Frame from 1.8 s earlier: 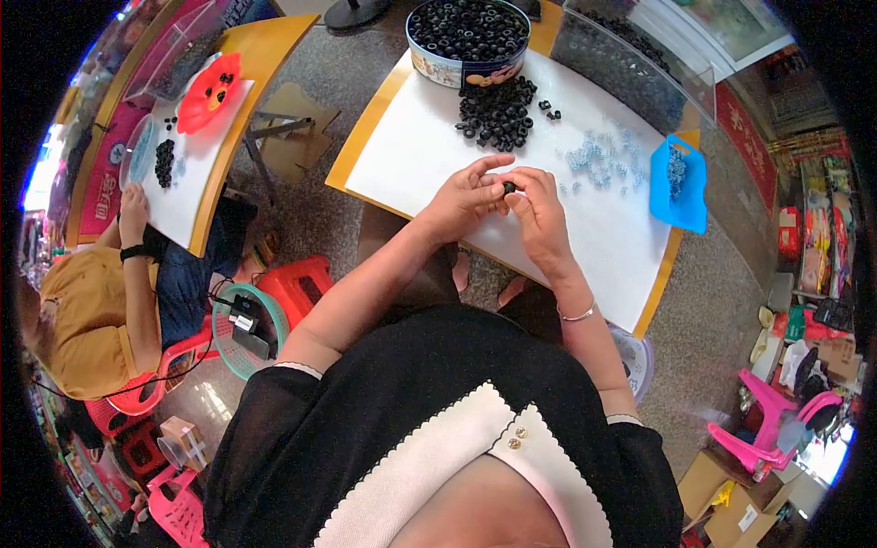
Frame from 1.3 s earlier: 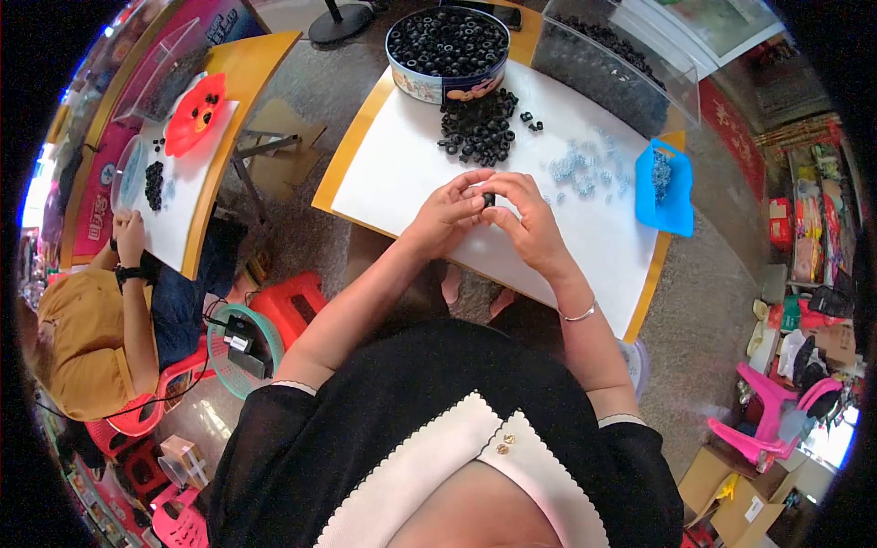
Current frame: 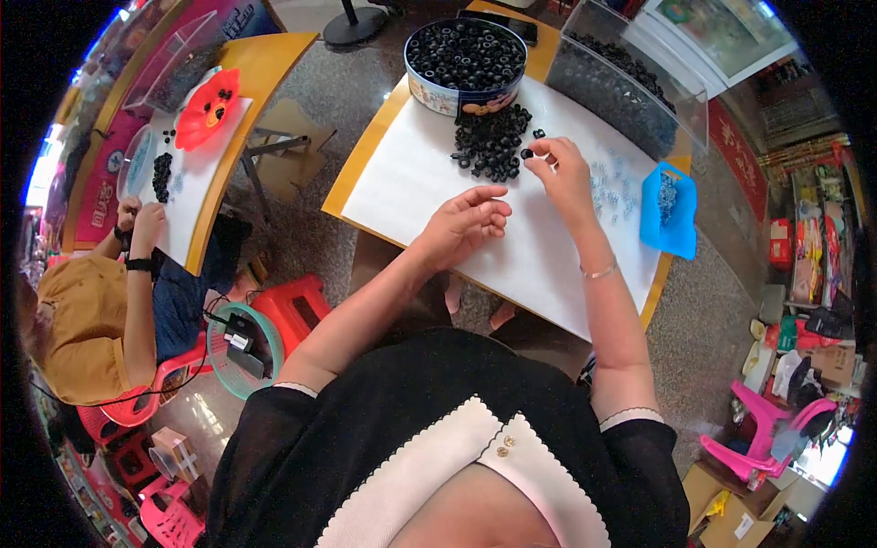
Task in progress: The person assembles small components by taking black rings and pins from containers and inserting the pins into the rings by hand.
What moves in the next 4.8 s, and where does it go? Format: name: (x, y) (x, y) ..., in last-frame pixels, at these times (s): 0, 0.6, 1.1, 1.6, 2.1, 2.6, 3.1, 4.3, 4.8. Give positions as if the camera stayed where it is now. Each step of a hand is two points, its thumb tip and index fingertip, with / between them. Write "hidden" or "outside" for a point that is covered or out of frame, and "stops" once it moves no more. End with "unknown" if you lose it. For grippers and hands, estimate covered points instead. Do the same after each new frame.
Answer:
black ring: (526, 153) (501, 207) (502, 213) (496, 205) (494, 208) (497, 209) (508, 213) (540, 222) (522, 234)
small pale blue pin: hidden hidden hidden hidden (557, 218) (553, 222) (555, 220) (556, 224) (527, 232)
left hand: (491, 205)/(505, 192) (491, 206)/(503, 200) (493, 214)/(505, 202) (483, 205)/(497, 197) (484, 206)/(496, 199) (487, 208)/(500, 201) (499, 212)/(509, 205) (533, 220)/(541, 215) (517, 228)/(525, 223)
right hand: (532, 164)/(534, 154) (509, 220)/(510, 202) (513, 218)/(517, 214) (573, 230)/(572, 229) (561, 224)/(565, 218) (558, 228)/(557, 218) (558, 224)/(558, 216) (561, 230)/(561, 222) (535, 235)/(535, 229)

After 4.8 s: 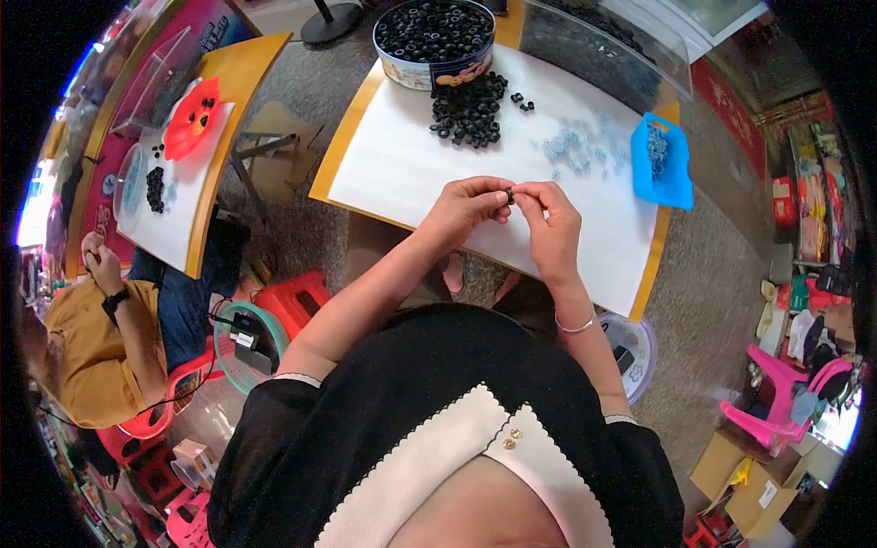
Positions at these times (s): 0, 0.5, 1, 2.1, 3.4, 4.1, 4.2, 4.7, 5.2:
black ring: (508, 197) (467, 155) (467, 156) (471, 160) (476, 173) (475, 170) (475, 171) (610, 4) hidden
small black insert: (523, 107) (523, 107) (519, 110) (475, 159) hidden hidden hidden hidden hidden
left hand: (503, 192)/(511, 187) (458, 155)/(468, 147) (458, 159)/(467, 148) (463, 161)/(471, 152) (470, 175)/(473, 143) (470, 173)/(474, 148) (468, 170)/(473, 146) (466, 165)/(477, 147) (467, 164)/(481, 151)
right hand: (520, 196)/(521, 190) (546, 115)/(544, 112) (523, 115)/(518, 104) (484, 165)/(480, 151) (478, 179)/(471, 166) (476, 179)/(471, 163) (476, 178)/(470, 163) (600, 11)/(605, 2) (508, 101)/(504, 95)

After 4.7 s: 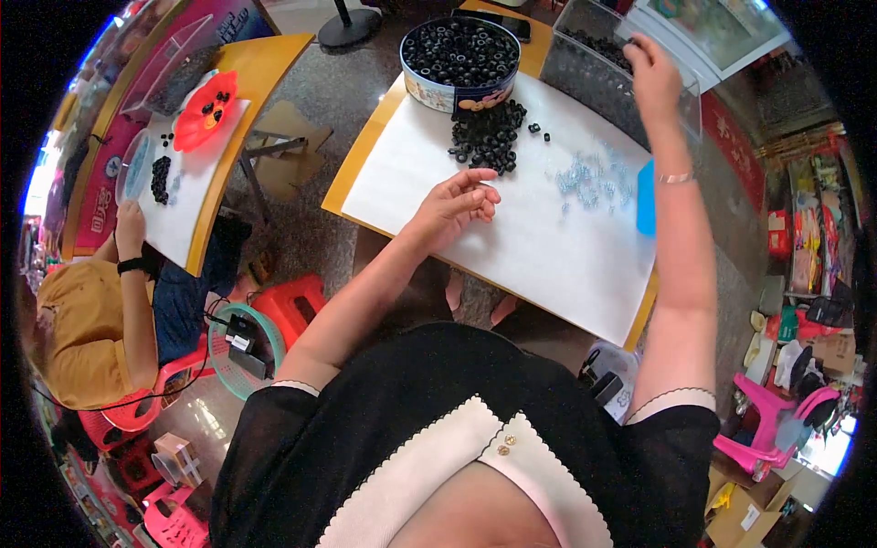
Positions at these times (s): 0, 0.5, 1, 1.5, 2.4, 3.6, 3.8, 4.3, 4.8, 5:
small pale blue pin: hidden hidden hidden hidden hidden (558, 215) (537, 215) (504, 210) (501, 214) hidden
left hand: (479, 192)/(490, 174) (480, 190)/(494, 179) (479, 189)/(491, 179) (479, 189)/(489, 179) (490, 203)/(491, 190) (482, 203)/(488, 188) (487, 206)/(492, 194) (490, 211)/(497, 201) (490, 214)/(498, 206) (484, 207)/(492, 199)
right hand: (621, 49)/(626, 40) (523, 131)/(520, 125) (499, 150)/(501, 145) (499, 150)/(498, 143) (499, 203)/(498, 192) (563, 223)/(565, 217) (541, 220)/(543, 216) (509, 213)/(513, 211) (502, 220)/(508, 217) (501, 217)/(507, 214)

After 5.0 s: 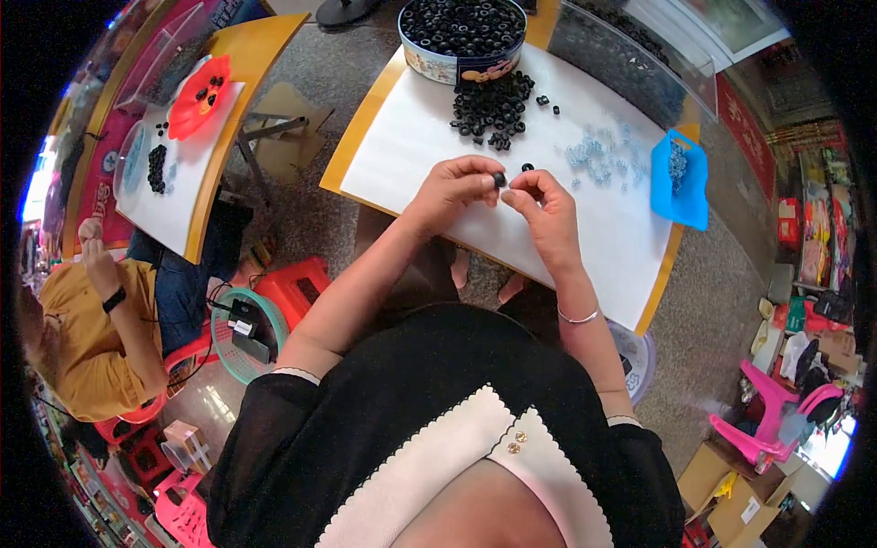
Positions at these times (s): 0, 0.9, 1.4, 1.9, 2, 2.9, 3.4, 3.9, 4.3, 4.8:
black ring: (499, 179) (480, 155) (483, 155) (494, 161) (494, 161) (500, 170) (502, 179) (498, 177) (498, 179) (493, 173)
small black insert: hidden hidden (513, 146) (498, 156) (498, 157) (503, 169) hidden hidden hidden hidden
left hand: (492, 182)/(501, 174) (469, 155)/(479, 144) (472, 156)/(482, 146) (481, 161)/(491, 149) (483, 161)/(492, 149) (493, 169)/(500, 159) (493, 177)/(494, 144) stops
right hand: (510, 192)/(516, 190) (509, 151)/(514, 141) (517, 156)/(519, 144) (511, 166)/(504, 155) (511, 166)/(506, 154) (512, 180)/(510, 170) (511, 188)/(504, 162) (499, 187)/(494, 167) (498, 188)/(490, 167) (488, 186)/(484, 168)

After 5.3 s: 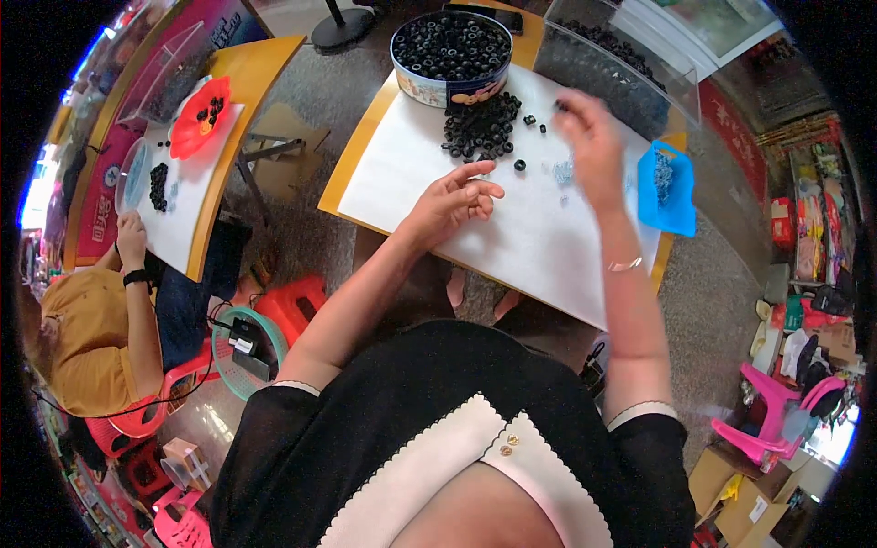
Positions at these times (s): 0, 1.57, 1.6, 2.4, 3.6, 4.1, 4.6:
black ring: (519, 166) (484, 188) (484, 189) (485, 189) (507, 190) stops
tangle of pale blue pins: hidden (565, 199) (565, 199) (580, 217) stops
left hand: (478, 189)/(492, 167) (475, 186)/(483, 178) (475, 186)/(483, 178) (474, 187)/(484, 180) (573, 226)/(575, 216) (572, 224)/(569, 217) (558, 214)/(554, 210)
right hand: (563, 117)/(559, 96) (563, 210)/(569, 206) (565, 208)/(572, 205) (583, 226)/(582, 218) stops

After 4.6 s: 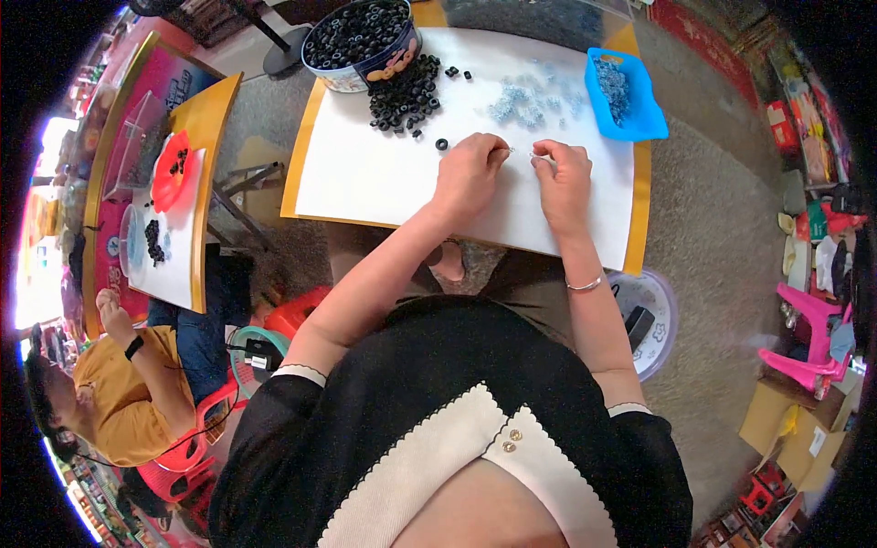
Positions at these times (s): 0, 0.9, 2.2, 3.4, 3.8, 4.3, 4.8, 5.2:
tangle of pale blue pins: (533, 156) (519, 157) (511, 155) (529, 149) (576, 162) hidden hidden hidden
left hand: (505, 152)/(502, 150) (514, 159)/(514, 153) (506, 148)/(507, 156) (503, 152)/(507, 168) (513, 157)/(513, 153) (510, 166)/(514, 156) (505, 163)/(512, 152) (516, 130)/(515, 127)
right hand: (538, 160)/(539, 147) (524, 152)/(527, 158) (514, 161)/(520, 158) (533, 152)/(532, 145) (578, 169)/(582, 160) (578, 166)/(578, 155) (541, 124)/(539, 118) (533, 133)/(536, 126)

